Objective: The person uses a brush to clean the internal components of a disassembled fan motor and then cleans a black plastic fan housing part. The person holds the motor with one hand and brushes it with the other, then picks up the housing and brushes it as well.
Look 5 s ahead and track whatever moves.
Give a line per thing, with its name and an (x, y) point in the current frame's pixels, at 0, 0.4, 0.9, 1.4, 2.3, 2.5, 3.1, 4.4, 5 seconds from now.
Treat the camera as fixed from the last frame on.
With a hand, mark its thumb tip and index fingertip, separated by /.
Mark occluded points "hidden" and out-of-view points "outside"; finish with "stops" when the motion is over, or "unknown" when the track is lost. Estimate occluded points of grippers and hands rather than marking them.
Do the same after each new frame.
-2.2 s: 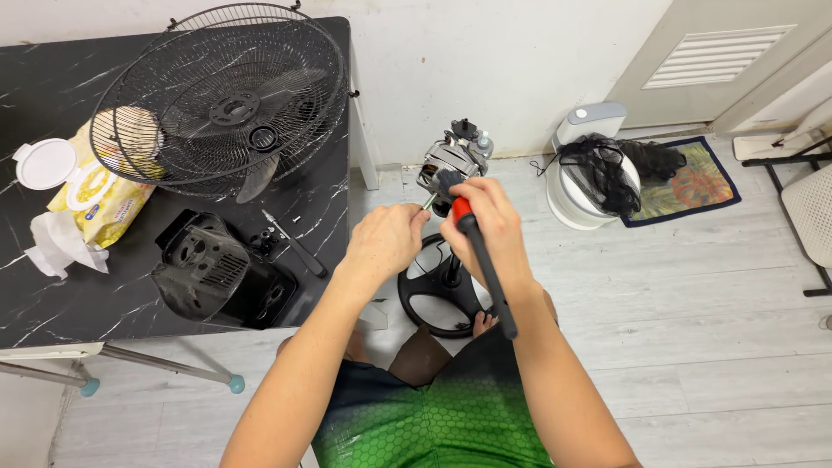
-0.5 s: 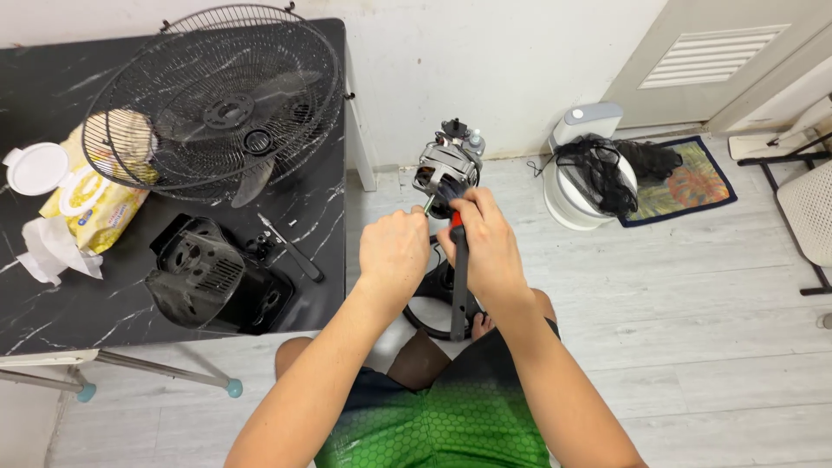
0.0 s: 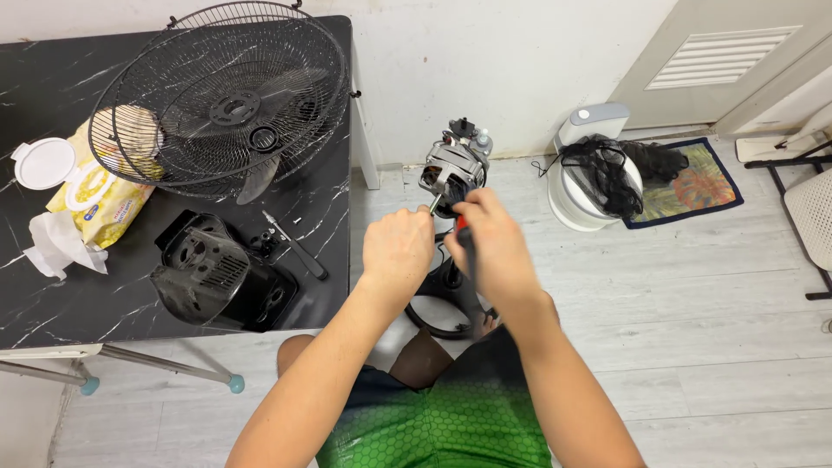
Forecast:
black brush with red collar: (468, 247) (525, 262) (539, 260) (542, 252) (512, 253) (537, 252) (503, 247) (534, 251) (483, 253)
left hand: (421, 227)/(419, 227) (428, 219)/(416, 225) (432, 219)/(418, 227) (434, 222)/(423, 227) (434, 218)/(430, 229) (430, 211)/(435, 222) (427, 212)/(433, 225) (425, 208)/(417, 237) (431, 210)/(430, 247)
right hand: (448, 236)/(454, 208) (483, 227)/(487, 204) (484, 218)/(495, 200) (491, 214)/(502, 197) (470, 218)/(478, 199) (491, 214)/(501, 197) (468, 218)/(477, 202) (489, 215)/(500, 196) (460, 228)/(469, 203)

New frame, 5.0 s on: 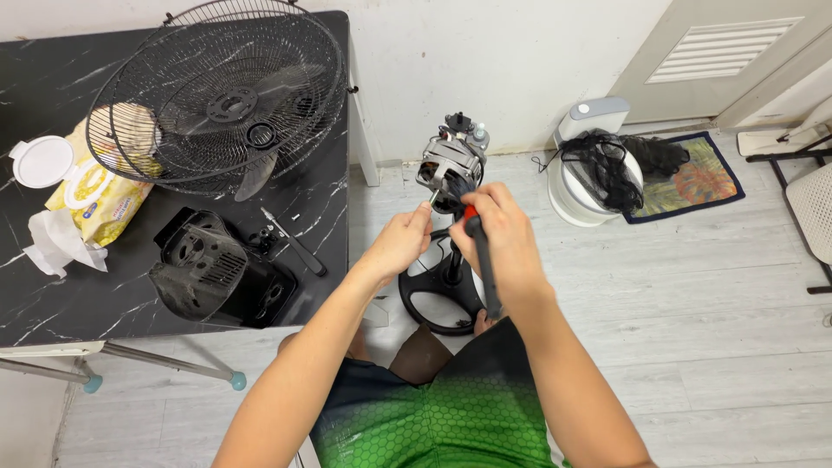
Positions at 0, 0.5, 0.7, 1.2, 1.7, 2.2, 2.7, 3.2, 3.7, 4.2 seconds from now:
black brush with red collar: (481, 246) (491, 246) (571, 244) (521, 271) (502, 242) (487, 275) (496, 256) (526, 250) (555, 226) (550, 220)
left hand: (429, 203)/(429, 241) (429, 205)/(425, 239) (429, 202)/(428, 238) (432, 212)/(419, 231) (434, 213)/(416, 231) (426, 206)/(421, 235) (424, 209)/(419, 233) (420, 203)/(402, 203) (476, 190)/(422, 131) (461, 176)/(429, 120)
right hand: (458, 222)/(467, 196) (461, 224)/(464, 202) (503, 204)/(509, 188) (470, 234)/(477, 214) (465, 223)/(469, 204) (453, 230)/(461, 211) (455, 223)/(460, 201) (482, 214)/(483, 197) (499, 204)/(502, 192) (500, 192)/(505, 179)

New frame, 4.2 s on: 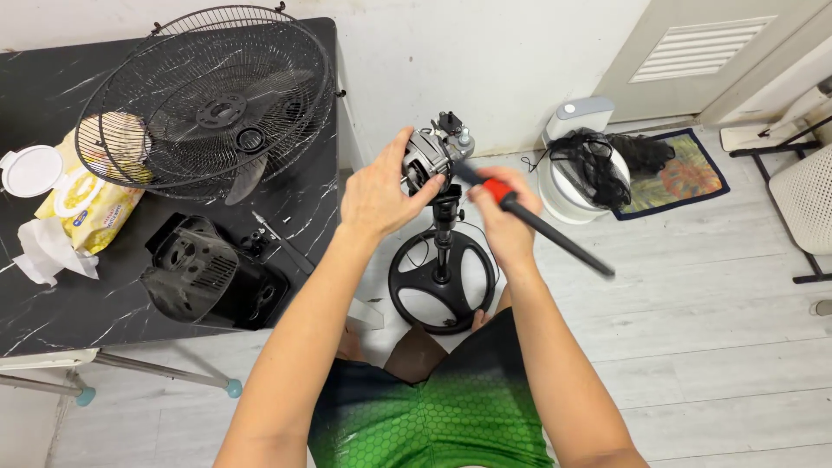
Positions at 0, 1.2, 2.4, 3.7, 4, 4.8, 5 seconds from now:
black brush with red collar: (529, 218) (432, 238) (429, 259) (518, 123) (479, 151) (516, 210) (519, 213)
fan motor on black pedestal stand: (433, 155) (418, 154) (420, 157) (418, 169) (413, 163) stops
left hand: (440, 179)/(406, 126) (431, 143)/(416, 115) (414, 143)/(420, 127) (387, 124)/(419, 136) (388, 124)/(419, 137) (396, 129)/(417, 136) (395, 129)/(416, 135)
right hand: (480, 194)/(484, 180) (422, 227)/(420, 203) (420, 238)/(412, 211) (442, 136)/(445, 126) (430, 185)/(435, 171) (458, 189)/(459, 176) (462, 205)/(463, 196)

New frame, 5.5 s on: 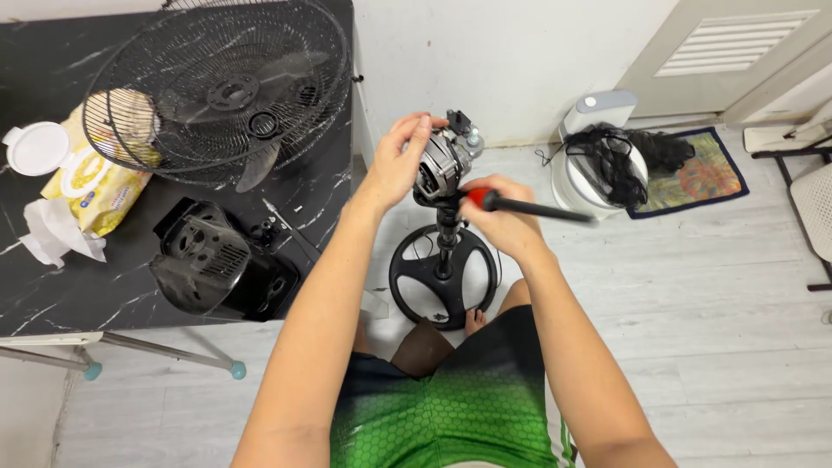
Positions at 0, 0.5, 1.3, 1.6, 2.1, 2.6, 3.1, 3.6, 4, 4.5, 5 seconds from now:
black brush with red collar: (517, 207) (542, 184) (526, 150) (545, 171) (555, 176) (652, 142) (577, 76) (594, 68) (585, 72) (599, 78) (665, 140)
fan motor on black pedestal stand: (443, 156) (441, 152) (462, 161) (473, 175) (483, 171) (484, 168) (491, 174) (493, 174) (492, 170) (493, 165) (501, 170)
left hand: (424, 120)/(442, 126) (426, 121)/(438, 118) (446, 135)/(454, 123) (456, 133)/(461, 132) (461, 121)/(466, 133) (495, 148)/(491, 133) (493, 151)/(494, 140) (492, 148)/(499, 141) (486, 142)/(496, 137) (485, 140)/(501, 131) (516, 103)/(520, 94)
right hand: (468, 201)/(468, 186) (479, 189)/(477, 187) (487, 185)/(489, 133) (492, 208)/(511, 157) (503, 199)/(523, 151) (637, 117)/(570, 144) (540, 76)/(547, 113) (554, 65)/(544, 95) (563, 77)/(562, 109) (576, 87)/(571, 111) (619, 122)/(593, 145)

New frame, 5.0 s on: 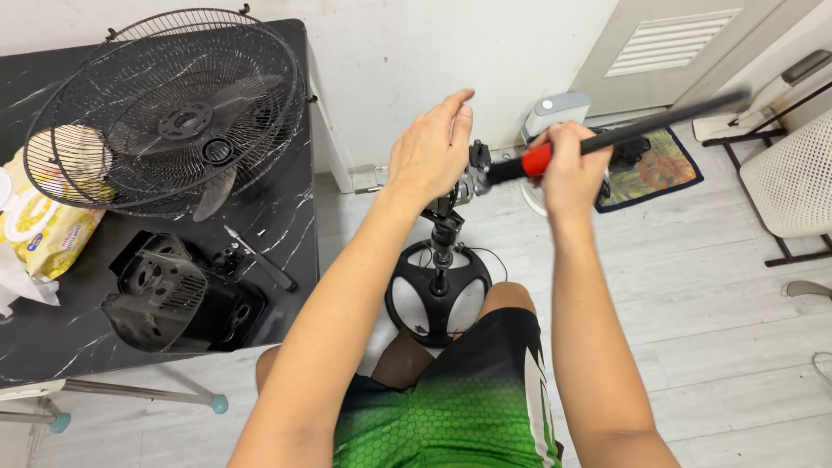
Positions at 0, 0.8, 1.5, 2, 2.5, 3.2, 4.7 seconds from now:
black brush with red collar: (605, 139) (618, 122) (589, 109) (581, 108) (569, 99) (589, 187) (545, 198)
left hand: (463, 114)/(468, 103) (461, 141)/(470, 142) (461, 140)/(472, 145) (464, 139)/(472, 148) (464, 139)/(467, 149) (465, 132)/(476, 130) (466, 139)/(470, 133)
right hand: (561, 125)/(540, 148) (569, 117)/(549, 137) (552, 118)/(546, 142) (548, 111)/(536, 137) (537, 97)/(532, 124) (543, 174)/(524, 191) (515, 187)/(501, 197)

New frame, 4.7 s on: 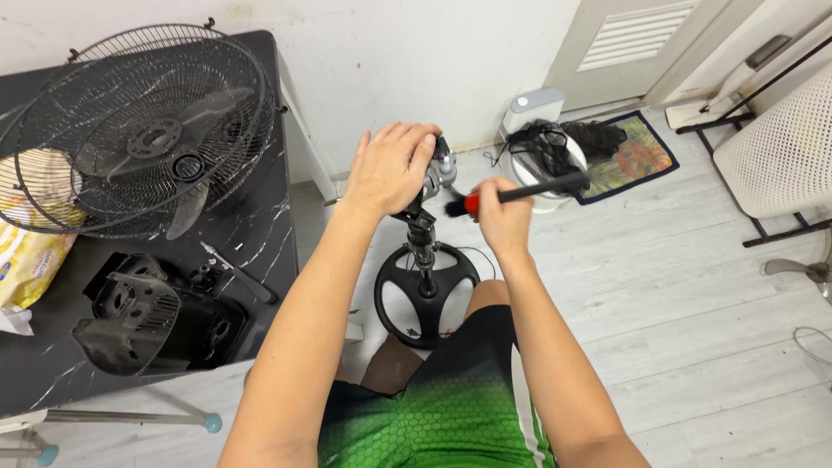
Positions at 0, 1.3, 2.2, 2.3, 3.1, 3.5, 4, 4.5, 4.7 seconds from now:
black brush with red collar: (515, 194) (517, 156) (503, 200) (538, 201) (559, 122) (481, 160) (484, 168) (485, 200) (492, 204)
left hand: (431, 141)/(435, 135) (424, 130)/(436, 139) (420, 132)/(425, 115) (409, 137)/(408, 113) (392, 174)/(387, 146) (421, 214)/(386, 163) (396, 208)/(393, 147) (394, 198)/(399, 142) (395, 198)/(409, 139)
right hand: (485, 185)/(473, 195) (472, 169)/(463, 189) (466, 187)/(454, 203) (498, 168)/(475, 179) (501, 120)/(485, 146) (460, 176)/(443, 147) (461, 191)/(449, 158) (463, 219)/(465, 187) (472, 216)/(471, 189)

